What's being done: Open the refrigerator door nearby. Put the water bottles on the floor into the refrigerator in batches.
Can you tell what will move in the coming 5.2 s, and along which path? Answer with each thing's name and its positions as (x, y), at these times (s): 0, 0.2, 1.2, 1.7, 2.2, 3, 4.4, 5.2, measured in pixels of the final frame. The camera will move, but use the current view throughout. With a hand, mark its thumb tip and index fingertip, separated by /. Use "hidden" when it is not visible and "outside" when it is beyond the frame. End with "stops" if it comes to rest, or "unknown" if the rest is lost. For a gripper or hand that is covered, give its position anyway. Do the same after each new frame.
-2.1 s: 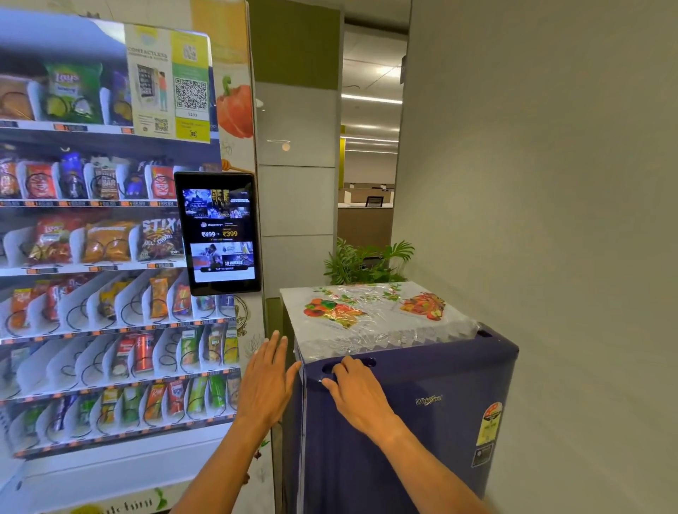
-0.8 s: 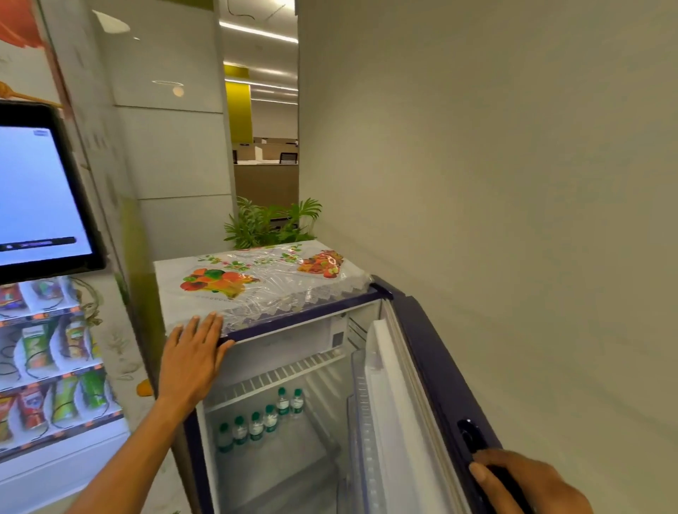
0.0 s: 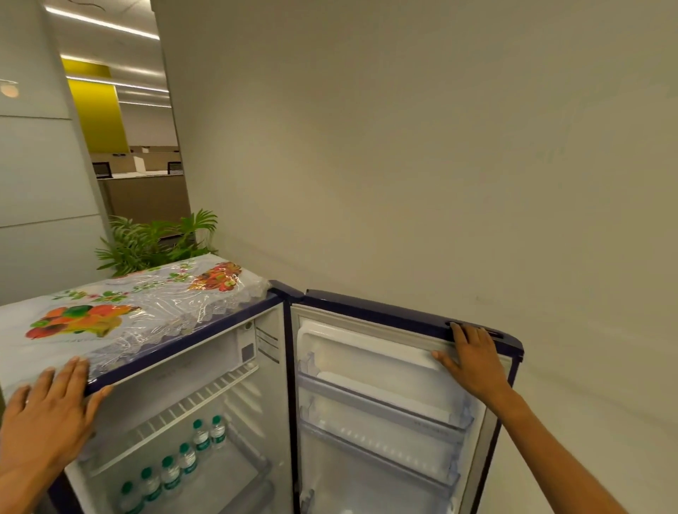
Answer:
purple refrigerator door: (397, 413) (396, 407) (401, 397) (402, 390) (403, 385) (395, 400) stops
right hand: (438, 354)/(457, 330) (435, 346)/(455, 321) (429, 334)/(452, 310) (428, 331)/(449, 305) (427, 330)/(447, 304) (313, 389)/(328, 353) outside outside

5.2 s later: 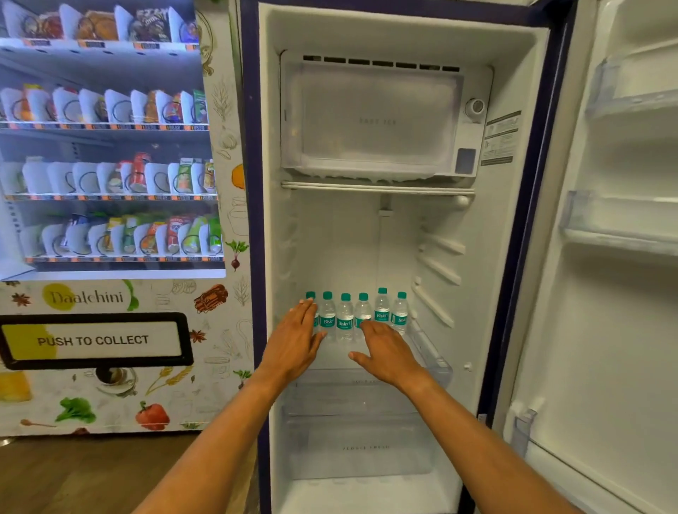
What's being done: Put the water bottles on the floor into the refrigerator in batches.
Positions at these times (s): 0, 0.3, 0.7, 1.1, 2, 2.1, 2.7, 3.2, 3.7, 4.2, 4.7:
small teal-capped water bottle: (311, 309) (311, 309) (311, 309) (311, 319) (307, 349) (307, 348) (314, 334) stops
small teal-capped water bottle: (327, 315) (327, 315) (327, 315) (327, 319) (329, 349) (328, 348) (332, 344) stops
small teal-capped water bottle: (345, 317) (345, 317) (345, 317) (345, 317) (345, 317) (345, 317) (345, 317) (345, 317) (346, 319) (352, 341) (353, 346)
small teal-capped water bottle: (363, 313) (363, 313) (363, 313) (363, 313) (363, 313) (363, 313) (363, 313) (363, 313) (368, 319) (372, 336) (374, 344)
left hand: (326, 331)/(315, 302) (319, 322)/(314, 296) (311, 298)/(313, 281) (312, 300)/(312, 293) (309, 331)/(309, 322) (308, 332)/(309, 322) (318, 311)/(313, 303) (348, 298)/(349, 287) (351, 307)/(348, 298) (358, 323)/(351, 316) (361, 331)/(355, 323)
right hand: (346, 349)/(358, 320) (333, 329)/(341, 309) (332, 295)/(333, 284) (323, 302)/(323, 295) (321, 334)/(325, 325) (320, 335)/(324, 326) (341, 321)/(343, 307) (361, 299)/(362, 287) (362, 306)/(367, 298) (365, 321)/(371, 313) (365, 332)/(371, 325)

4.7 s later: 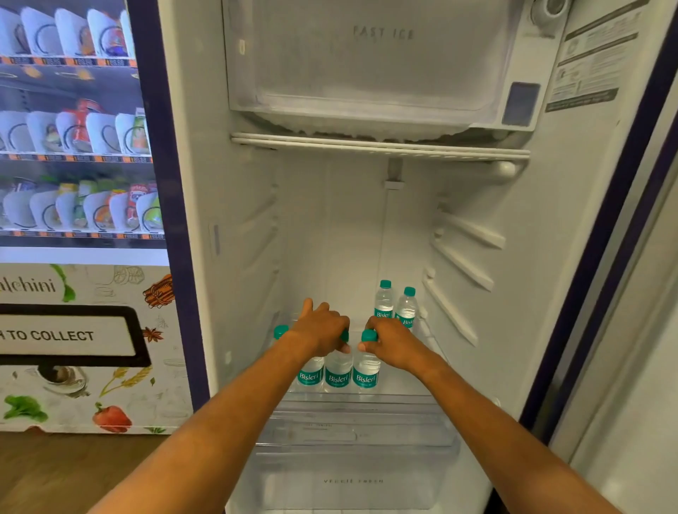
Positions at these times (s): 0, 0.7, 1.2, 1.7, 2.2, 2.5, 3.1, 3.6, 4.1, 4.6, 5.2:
small teal-capped water bottle: (383, 302) (383, 302) (385, 310) (397, 332) (399, 369) (400, 367) (395, 370) stops
small teal-capped water bottle: (406, 309) (406, 309) (406, 314) (417, 334) (427, 369) (430, 368) (432, 360) stops
left hand: (351, 346)/(343, 332) (378, 289)/(375, 273) (395, 295)/(391, 286) (409, 313)/(398, 305) (411, 348)/(400, 338) (412, 347)/(404, 337) (386, 327)/(365, 289) (286, 415)/(282, 363) outside/(67, 483) outside outside
right hand: (356, 346)/(365, 334) (406, 288)/(418, 285) (400, 295)/(409, 291) (408, 309)/(423, 307) (416, 346)/(431, 339) (419, 349)/(432, 337) (395, 330)/(414, 305) (311, 422)/(341, 377) outside/(161, 504) outside outside

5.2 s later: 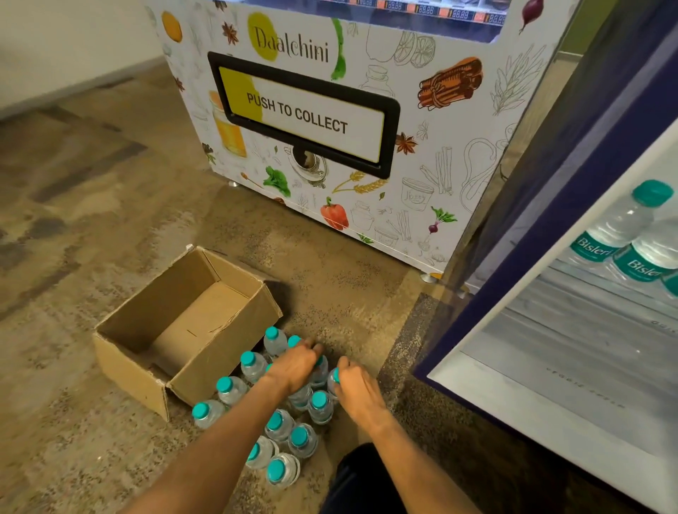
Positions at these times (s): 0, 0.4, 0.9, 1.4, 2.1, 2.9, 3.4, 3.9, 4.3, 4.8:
small teal-capped water bottle: (318, 371) (333, 356) (449, 343) outside outside (637, 196) (622, 201) (644, 190) (640, 185) (635, 179)
small teal-capped water bottle: (335, 384) (378, 367) (540, 366) outside outside outside outside stops
left hand: (315, 362)/(321, 348) (341, 346)/(335, 329) (493, 315)/(469, 285) outside outside outside/(652, 149) (648, 190)/(636, 164) outside/(660, 144) outside (515, 277)/(537, 225)
right hand: (338, 378)/(341, 363) (381, 361)/(385, 344) (560, 332)/(576, 318) outside outside outside outside/(677, 178) outside outside (571, 295)/(606, 248)

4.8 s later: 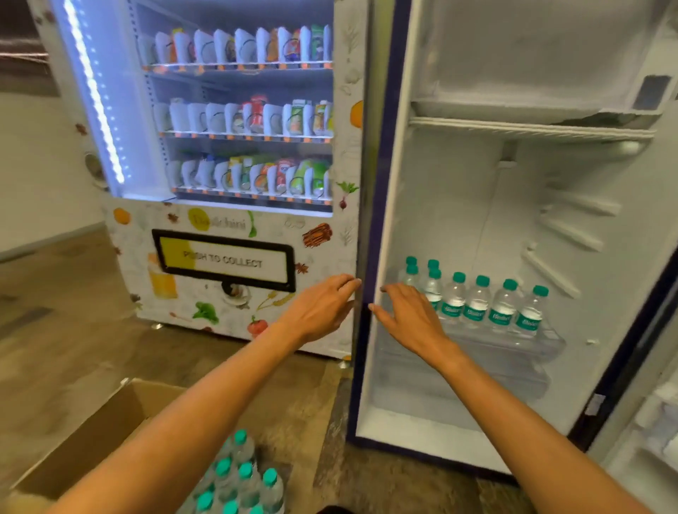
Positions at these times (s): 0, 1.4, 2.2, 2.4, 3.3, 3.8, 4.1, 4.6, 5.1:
small teal-capped water bottle: hidden (223, 435) (237, 377) (270, 356) (445, 209) (425, 239) (422, 252) (418, 256) (415, 256)
small teal-capped water bottle: (243, 446) (242, 441) (279, 388) (318, 360) (482, 220) (443, 245) (437, 255) (432, 258) (431, 258)
left hand: (354, 304)/(356, 282) (222, 431)/(230, 421) (259, 364)/(252, 358) (293, 332)/(283, 326) (450, 190)/(445, 182) (426, 227)/(420, 221) (422, 245)/(415, 241) (417, 259)/(411, 250) (434, 233)/(425, 224)
right hand: (372, 304)/(383, 287) (241, 440)/(239, 424) (287, 379)/(281, 366) (319, 342)/(316, 333) (475, 198)/(482, 195) (439, 233)/(448, 232) (431, 251)/(439, 246) (424, 260)/(431, 253) (438, 245)/(443, 236)

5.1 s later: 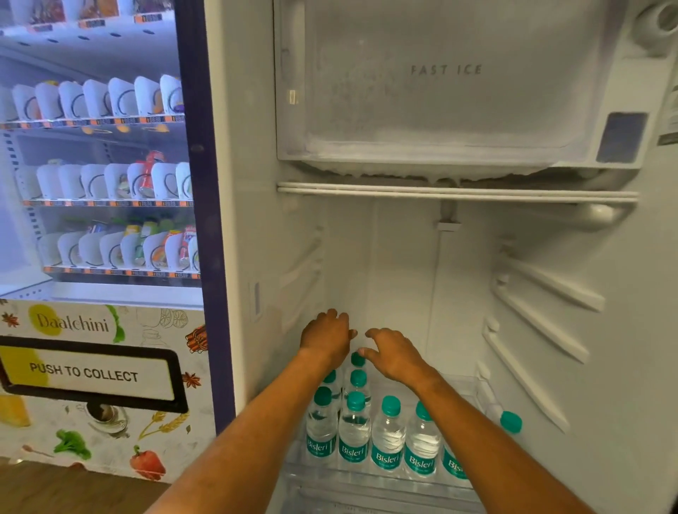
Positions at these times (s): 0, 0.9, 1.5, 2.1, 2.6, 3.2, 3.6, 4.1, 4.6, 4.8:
small teal-capped water bottle: outside outside outside outside outside outside outside (307, 364) (334, 310) (335, 303)
small teal-capped water bottle: outside outside outside outside outside outside (273, 509) (374, 361) (391, 319) (387, 319)
left hand: (352, 332)/(342, 318) outside/(133, 488) outside outside outside outside (211, 461)/(180, 459) (338, 314)/(332, 307) (357, 277)/(344, 266) (351, 276)/(339, 266)
right hand: (359, 350)/(369, 332) outside/(269, 494) outside outside outside outside (288, 444)/(275, 428) (389, 310)/(372, 314) (388, 291)/(391, 285) (385, 292)/(390, 283)

